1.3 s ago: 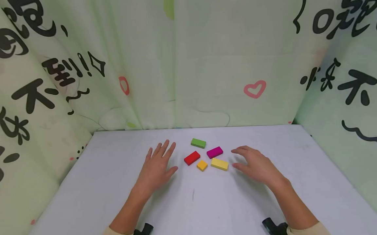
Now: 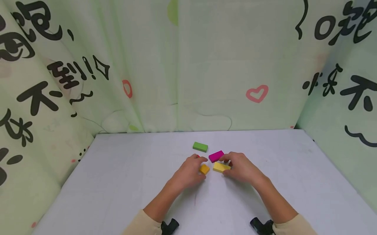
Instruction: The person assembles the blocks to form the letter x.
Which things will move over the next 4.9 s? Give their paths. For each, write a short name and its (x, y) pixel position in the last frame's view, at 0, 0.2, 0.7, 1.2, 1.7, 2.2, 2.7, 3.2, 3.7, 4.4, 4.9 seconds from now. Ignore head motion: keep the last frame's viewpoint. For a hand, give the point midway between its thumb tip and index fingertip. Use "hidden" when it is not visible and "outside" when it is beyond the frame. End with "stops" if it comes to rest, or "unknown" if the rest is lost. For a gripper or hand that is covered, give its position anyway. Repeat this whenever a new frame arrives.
orange square block: (204, 169) (204, 170) (205, 170) (206, 170) (204, 170) (200, 173) (200, 179) (200, 182) stops
yellow rectangular block: (221, 168) (222, 168) (221, 168) (221, 168) (222, 168) (223, 169) (224, 170) (225, 177) (224, 179) (222, 183) (220, 186)
left hand: (211, 168) (210, 169) (210, 170) (211, 170) (210, 170) (207, 173) (207, 179) (208, 181) stops
right hand: (225, 166) (225, 167) (224, 168) (224, 169) (224, 168) (225, 169) (225, 170) (226, 176) (226, 178) (224, 182) (223, 185)

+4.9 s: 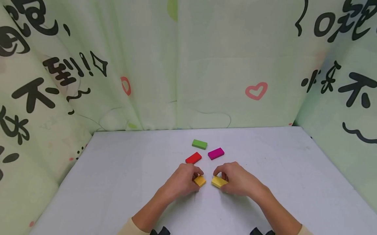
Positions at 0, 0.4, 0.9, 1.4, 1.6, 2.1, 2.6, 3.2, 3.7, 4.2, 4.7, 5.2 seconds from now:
yellow rectangular block: (220, 183) (218, 185) (216, 187) (216, 188) (215, 189) (216, 190) (213, 190) (211, 190) stops
left hand: (206, 181) (201, 180) (201, 189) (199, 191) stops
right hand: (222, 182) (220, 184) (219, 186) (219, 186) (219, 186) (221, 189) (217, 190) stops

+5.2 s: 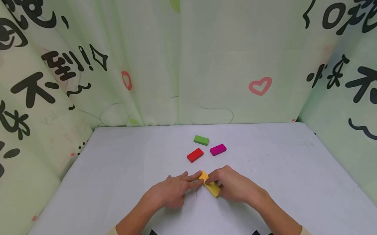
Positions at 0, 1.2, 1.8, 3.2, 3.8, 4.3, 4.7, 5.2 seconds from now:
red rectangular block: (195, 155) (195, 155) (195, 155) (197, 154) (195, 155) (191, 160) (189, 167) (188, 176)
left hand: (198, 188) (195, 165) (197, 155) (204, 156) (202, 157) (198, 162) (196, 169) (196, 178)

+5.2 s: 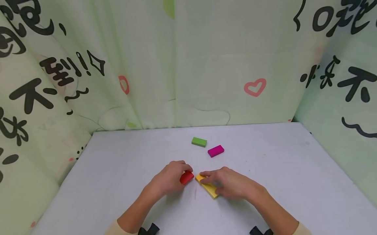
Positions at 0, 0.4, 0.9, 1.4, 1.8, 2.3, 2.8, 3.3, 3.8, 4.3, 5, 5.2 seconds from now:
red rectangular block: (186, 178) (188, 182) (189, 185) (189, 186) (189, 186) (190, 186) stops
left hand: (194, 179) (195, 183) (197, 185) (197, 187) (196, 184) (198, 185) (199, 185) (198, 184) (199, 184) (198, 185) (200, 181) (201, 183)
right hand: (213, 184) (213, 184) (213, 184) (213, 184) (213, 184) (213, 184) (214, 184) (213, 184) (213, 184) (213, 185) (217, 177) (218, 176)

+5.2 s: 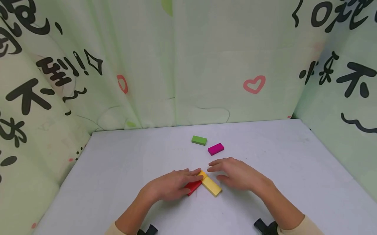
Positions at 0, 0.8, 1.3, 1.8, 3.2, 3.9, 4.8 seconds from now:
right hand: (218, 174) (220, 170) (223, 161) (224, 152) (218, 148) (217, 149) (217, 154)

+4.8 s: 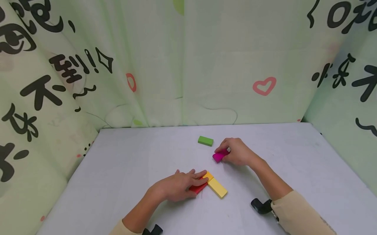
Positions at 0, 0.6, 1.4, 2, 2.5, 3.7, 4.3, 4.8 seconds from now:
magenta rectangular block: (220, 156) (219, 160) (217, 167) stops
right hand: (224, 155) (222, 159) (219, 167) stops

